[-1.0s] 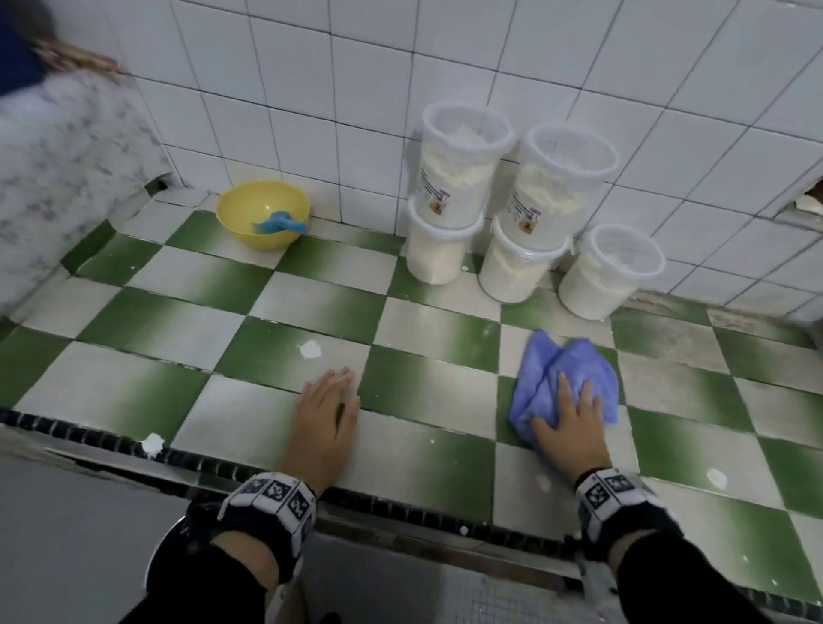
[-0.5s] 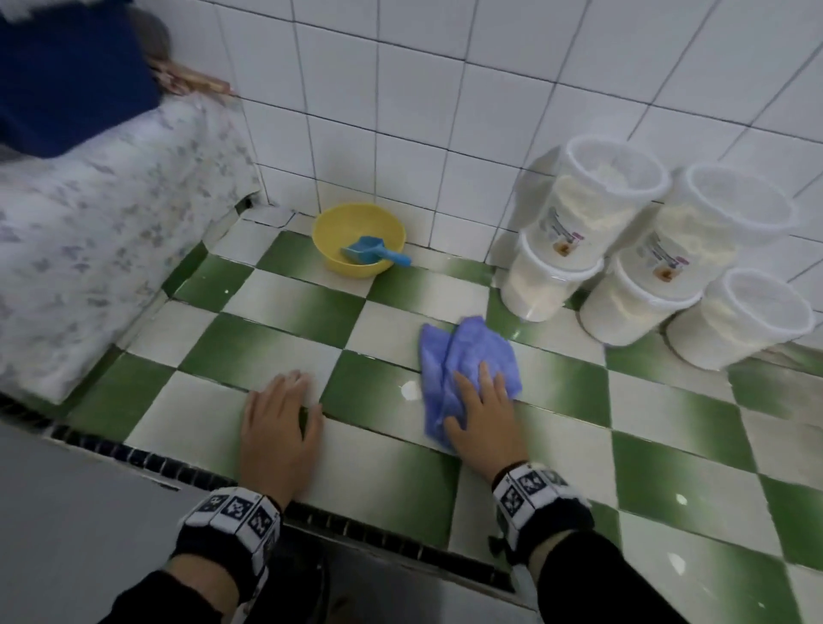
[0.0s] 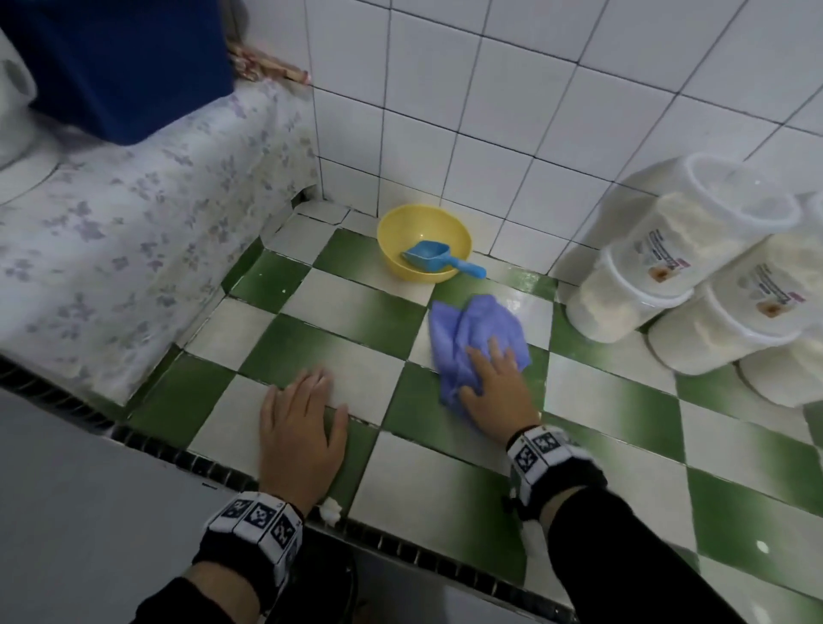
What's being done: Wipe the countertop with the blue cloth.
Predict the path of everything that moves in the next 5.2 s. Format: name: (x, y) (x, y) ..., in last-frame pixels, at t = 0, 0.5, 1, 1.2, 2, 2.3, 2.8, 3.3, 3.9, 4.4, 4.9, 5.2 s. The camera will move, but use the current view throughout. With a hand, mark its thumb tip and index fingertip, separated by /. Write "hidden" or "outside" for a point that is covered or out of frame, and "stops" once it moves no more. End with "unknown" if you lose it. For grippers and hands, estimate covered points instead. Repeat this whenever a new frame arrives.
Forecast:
blue cloth: (476, 345) (511, 310) (372, 338) (302, 310) (381, 419) (416, 431) (358, 448) (352, 459) (357, 434) (355, 405) (351, 418) (340, 336)
left hand: (340, 413)/(330, 388) (322, 393)/(312, 370) (254, 413)/(248, 387) (196, 436)/(194, 418) (150, 472)/(149, 449) (227, 455)/(227, 439) (302, 452)/(289, 431) (311, 442)/(302, 426) (303, 420)/(267, 439) (286, 400)/(279, 408) (312, 411)/(297, 414) (295, 322)/(295, 334)
right hand: (464, 386)/(475, 353) (492, 328)/(505, 300) (355, 390)/(365, 345) (301, 356)/(301, 313) (390, 489)/(372, 436) (414, 508)/(408, 447) (414, 446)/(426, 408) (390, 440)/(397, 432) (420, 405)/(433, 379) (423, 400)/(421, 404) (382, 425)/(397, 423) (376, 340)/(387, 342)

